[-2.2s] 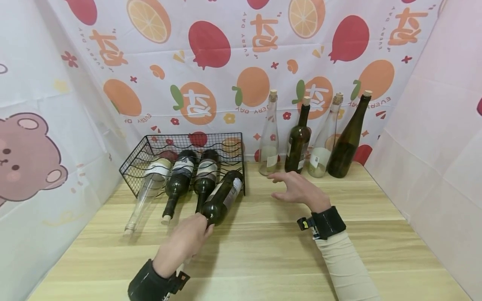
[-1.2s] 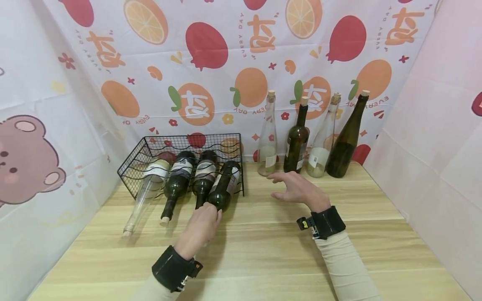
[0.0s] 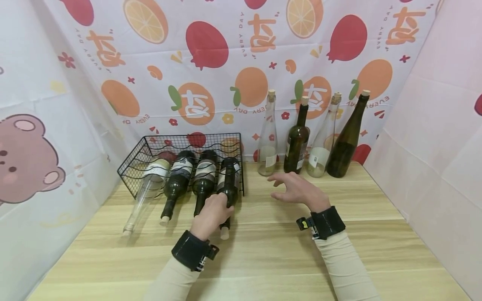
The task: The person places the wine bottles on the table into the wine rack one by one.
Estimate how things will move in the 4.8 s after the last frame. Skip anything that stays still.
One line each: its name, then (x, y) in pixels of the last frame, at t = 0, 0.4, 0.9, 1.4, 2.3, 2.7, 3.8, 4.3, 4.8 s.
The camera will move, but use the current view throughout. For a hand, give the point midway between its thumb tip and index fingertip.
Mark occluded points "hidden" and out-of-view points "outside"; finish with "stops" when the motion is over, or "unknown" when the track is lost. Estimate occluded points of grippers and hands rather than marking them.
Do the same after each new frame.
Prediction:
dark wine bottle with white label: (227, 186) (229, 184) (228, 181) (229, 179) stops
left hand: (217, 211) (219, 208) (219, 205) stops

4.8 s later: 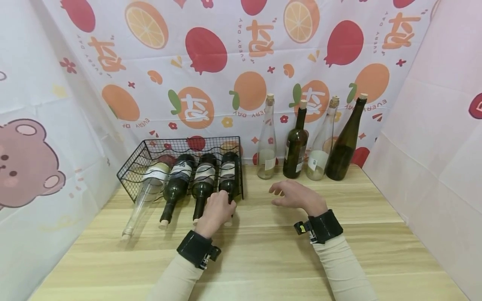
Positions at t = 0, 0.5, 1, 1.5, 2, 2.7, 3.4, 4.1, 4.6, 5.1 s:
left hand: (217, 206) (217, 205) (217, 207) (216, 205) (217, 207) (218, 209) (218, 206) (229, 214) (225, 212) (223, 211)
right hand: (258, 199) (258, 199) (257, 200) (257, 200) (258, 200) (258, 200) (260, 199) (257, 170) (254, 158) (250, 154)

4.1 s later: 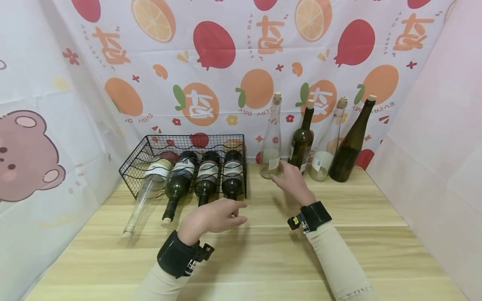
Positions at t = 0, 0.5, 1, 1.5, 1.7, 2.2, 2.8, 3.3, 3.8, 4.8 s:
clear corked glass bottle: (272, 145) (272, 145) (268, 144) (269, 147) (266, 152) (263, 168) (254, 188) (244, 204) (242, 210) (245, 192)
left hand: (234, 214) (230, 211) (228, 211) (224, 210) (226, 211) (228, 210) (232, 204) (229, 206) (230, 212) (220, 197)
right hand: (262, 170) (258, 157) (254, 153) (257, 155) (258, 166) (266, 185) (262, 199) (256, 205) (257, 208) (265, 185)

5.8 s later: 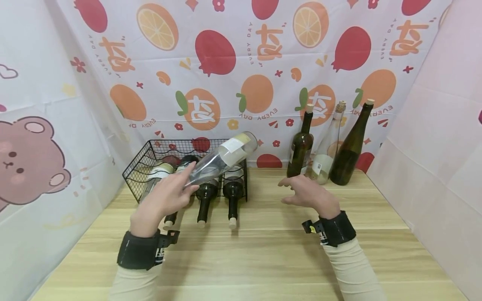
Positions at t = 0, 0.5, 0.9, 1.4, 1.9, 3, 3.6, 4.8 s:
clear corked glass bottle: (215, 163) (189, 155) (166, 155) (150, 155) (148, 160) stops
left hand: (183, 174) (159, 167) (137, 168) (122, 170) (121, 172) (121, 171) (123, 177) (120, 189)

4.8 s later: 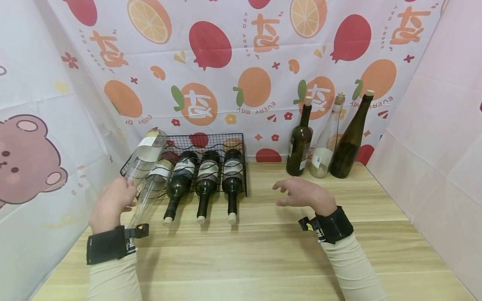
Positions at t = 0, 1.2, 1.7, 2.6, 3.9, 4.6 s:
left hand: (117, 187) (118, 183) (116, 180) (114, 179) (250, 159) (262, 182)
right hand: (262, 198) (262, 199) (262, 199) (262, 199) (279, 186) (288, 161)

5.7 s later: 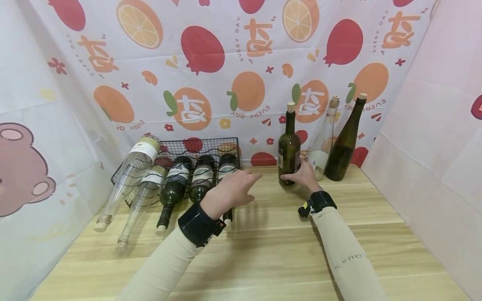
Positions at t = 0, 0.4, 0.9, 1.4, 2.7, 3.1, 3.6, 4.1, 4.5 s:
olive green wine bottle with shoulders: (289, 150) (276, 154) (263, 179) (257, 190) (209, 161) (185, 153) (169, 156) (163, 160) (164, 162)
left hand: (247, 189) (248, 185) (248, 179) (244, 191) (186, 163) (164, 157) (146, 160) (140, 164) (142, 167)
right hand: (275, 169) (268, 176) (265, 191) (267, 192) (273, 189) (272, 190) stops

